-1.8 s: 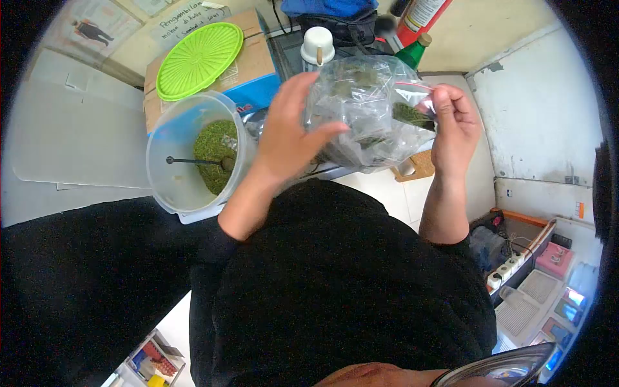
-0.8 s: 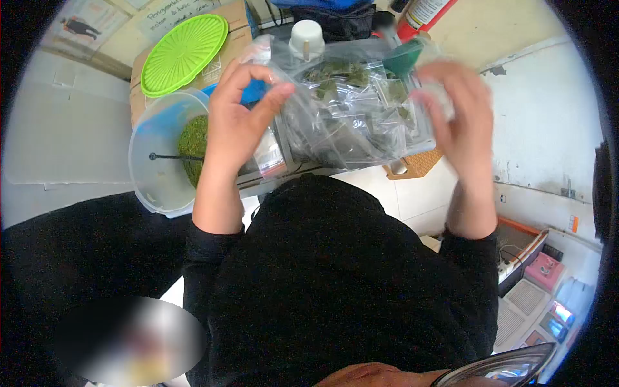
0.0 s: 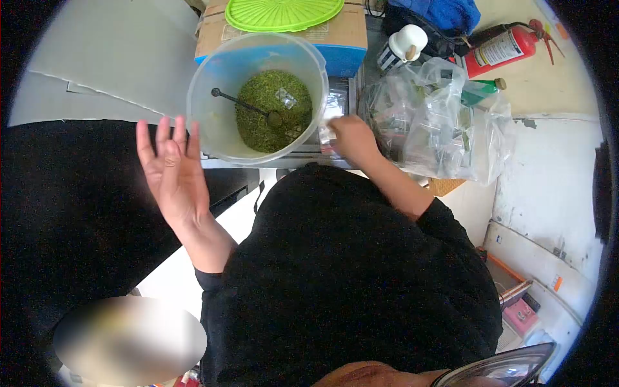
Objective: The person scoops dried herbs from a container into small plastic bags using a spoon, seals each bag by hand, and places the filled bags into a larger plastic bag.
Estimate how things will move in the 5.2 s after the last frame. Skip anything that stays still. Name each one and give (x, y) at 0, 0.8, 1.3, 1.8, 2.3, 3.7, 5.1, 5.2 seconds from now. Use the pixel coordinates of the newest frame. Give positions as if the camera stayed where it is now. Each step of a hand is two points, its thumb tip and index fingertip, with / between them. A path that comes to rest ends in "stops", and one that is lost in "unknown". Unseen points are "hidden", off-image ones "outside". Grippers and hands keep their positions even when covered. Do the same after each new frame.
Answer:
black long-handled spoon: (248, 105) (248, 105) (248, 105) (248, 105) (248, 105) (267, 128) (276, 122) (290, 103)
small zip bag: (329, 133) (258, 112) (215, 114) (204, 117) (196, 141) (140, 135) (218, 101) (215, 100)
left hand: (146, 143)/(158, 131) (259, 130)/(255, 132) (222, 122)/(226, 135) (216, 123)/(222, 135) (189, 128)/(187, 139) (150, 147)/(113, 117) (239, 106)/(185, 64) (235, 105)/(182, 65)
right hand: (334, 129)/(332, 126) (265, 125)/(267, 106) (224, 125)/(222, 113) (211, 128)/(212, 120) (214, 156)/(202, 152) (263, 135)/(259, 138) (257, 137)/(249, 141) (273, 117)/(259, 113)

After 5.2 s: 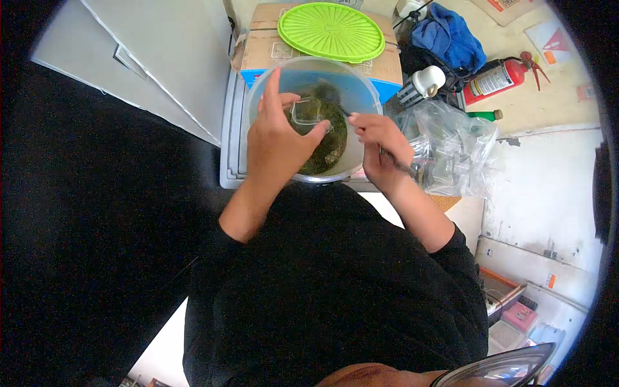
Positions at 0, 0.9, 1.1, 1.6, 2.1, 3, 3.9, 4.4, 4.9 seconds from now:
black long-handled spoon: (362, 129) hidden hidden (310, 158) (310, 158) (310, 158) (310, 158) (310, 158) (299, 139)
small zip bag: (308, 114) (406, 159) (429, 162) (453, 172) (499, 170) hidden hidden hidden hidden
small zip bag: hidden hidden hidden hidden hidden (431, 138) (335, 136) (270, 147) (214, 117)
left hand: (323, 123)/(278, 70) (392, 132)/(392, 127) (423, 137)/(422, 134) (448, 154)/(448, 151) (421, 152)/(417, 149) (426, 148)/(422, 148) (318, 160)/(307, 170) (244, 134)/(283, 115) (185, 131)/(208, 82)
right hand: (363, 140)/(360, 134) (423, 137)/(418, 130) (444, 145)/(440, 136) (459, 160)/(457, 156) (511, 166)/(516, 152) (443, 163)/(445, 141) (349, 160)/(350, 152) (291, 131)/(268, 121) (298, 137)/(294, 133)

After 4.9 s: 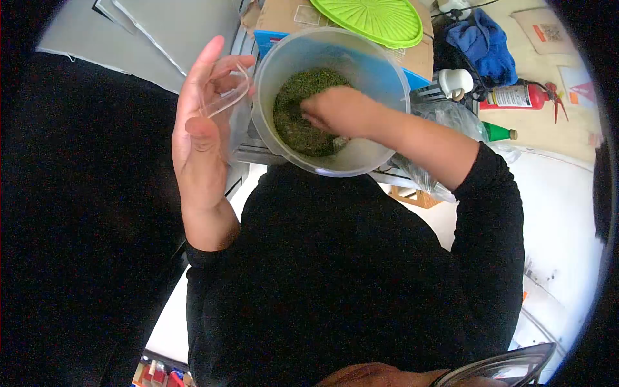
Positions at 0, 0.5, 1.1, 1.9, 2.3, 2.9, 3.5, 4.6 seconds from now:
black long-handled spoon: (313, 119) (304, 96) (326, 112) (406, 115) (390, 129) (379, 149) (368, 169) (368, 169)
small zip bag: (230, 99) (222, 107) (259, 93) (340, 105) (339, 106) (398, 163) (489, 213) hidden
left hand: (189, 130)/(222, 43) (189, 135)/(214, 51) (282, 125)/(233, 50) (353, 121)/(332, 76) (349, 120)/(339, 75) (396, 131)/(396, 118) (477, 180)/(477, 178) (457, 170)/(453, 169)
right hand: (314, 118)/(310, 113) (315, 116)/(309, 111) (317, 110)/(321, 118) (433, 137)/(432, 140) (392, 141)/(387, 127) (415, 145)/(414, 136) (506, 208)/(503, 206) (468, 186)/(473, 170)

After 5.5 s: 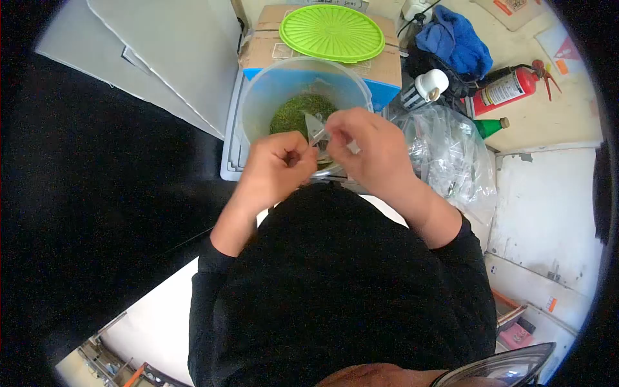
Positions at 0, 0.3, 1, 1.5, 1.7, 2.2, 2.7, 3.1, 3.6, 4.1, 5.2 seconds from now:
black long-handled spoon: hidden hidden hidden (306, 125) (308, 109) (328, 85) (323, 108) hidden hidden hidden (326, 143)
small zip bag: (316, 132) (274, 146) (198, 101) (216, 101) (227, 100) (286, 111) (288, 106) (305, 118) (355, 147) (477, 182) hidden
left hand: (314, 154)/(307, 163) (266, 129)/(281, 111) (182, 113)/(195, 73) (229, 117)/(200, 77) (243, 116)/(214, 77) (301, 122)/(279, 90) (300, 117)/(283, 89) (307, 115)/(297, 95) (350, 135)/(351, 132) (391, 124)/(391, 131) (350, 148)/(345, 148)
right hand: (333, 141)/(337, 137) (294, 163)/(289, 154) (298, 144)/(300, 142) (293, 127)/(300, 141) (302, 96)/(302, 113) (346, 81)/(339, 85) (337, 124)/(322, 108) (307, 131)/(315, 108) (364, 140)/(363, 135) (493, 172)/(492, 165) (385, 143)/(385, 137)

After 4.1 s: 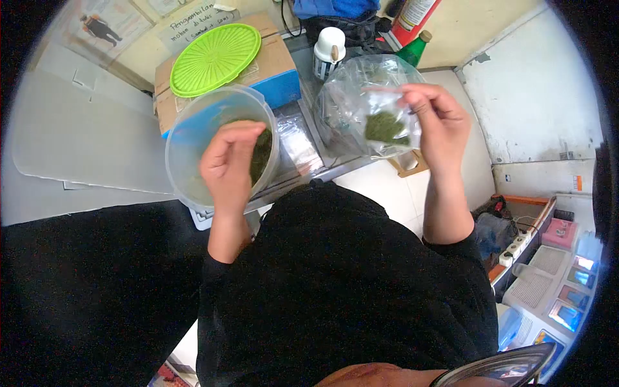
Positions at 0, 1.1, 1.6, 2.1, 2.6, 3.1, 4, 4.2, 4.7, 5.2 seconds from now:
black long-handled spoon: hidden (181, 193) (181, 193) (181, 193) hidden hidden (212, 156) (242, 162) (238, 139) (246, 97)
small zip bag: hidden (261, 147) (200, 179) (185, 187) (181, 186) (184, 196) (135, 205) (137, 196) (143, 190) (179, 170)
left hand: (248, 130)/(258, 132) (243, 165)/(242, 167) (197, 178)/(203, 193) (183, 191)/(188, 197) (197, 191)/(204, 197) (179, 191)/(180, 196) (132, 217)/(117, 190) (149, 205)/(113, 189) (157, 196)/(112, 186) (201, 168)/(144, 148)
right hand: (403, 98)/(399, 92) (270, 142)/(269, 136) (230, 377)/(211, 379) (197, 328)/(185, 319) (197, 197)/(196, 190) (199, 212)/(194, 206) (219, 161)/(222, 157) (235, 165)/(240, 162) (209, 153)/(220, 162) (210, 94)/(209, 109)

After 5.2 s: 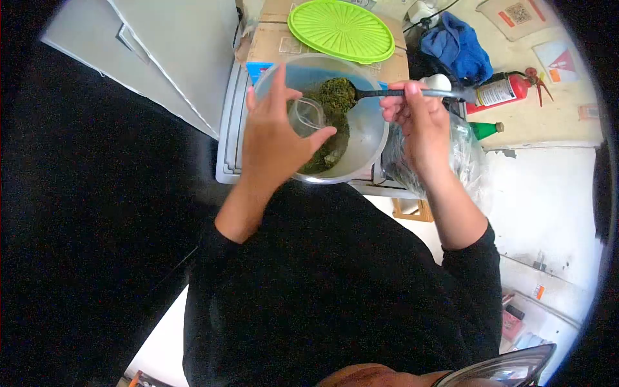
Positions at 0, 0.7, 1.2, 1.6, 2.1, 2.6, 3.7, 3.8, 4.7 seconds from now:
black long-handled spoon: (387, 93) (354, 133) (310, 145) (278, 155) (278, 155) (278, 155) (278, 155) hidden hidden
small zip bag: (308, 116) (315, 116) (375, 137) (444, 180) (493, 186) (491, 181) hidden hidden hidden
small zip bag: hidden hidden hidden hidden hidden (366, 146) (391, 152) (374, 143) (239, 154)
left hand: (328, 130)/(282, 64) (332, 126)/(291, 69) (372, 130)/(368, 119) (440, 157)/(441, 152) (442, 150)/(441, 154) (370, 163)/(365, 163) (386, 177)/(378, 188) (372, 179)/(362, 190) (228, 182)/(218, 103)
right hand: (414, 83)/(387, 87) (362, 144)/(352, 130) (376, 142)/(385, 120) (455, 165)/(451, 159) (504, 175)/(499, 167) (497, 173)/(499, 156) (397, 181)/(397, 171) (389, 162)/(392, 154) (309, 150)/(296, 146)

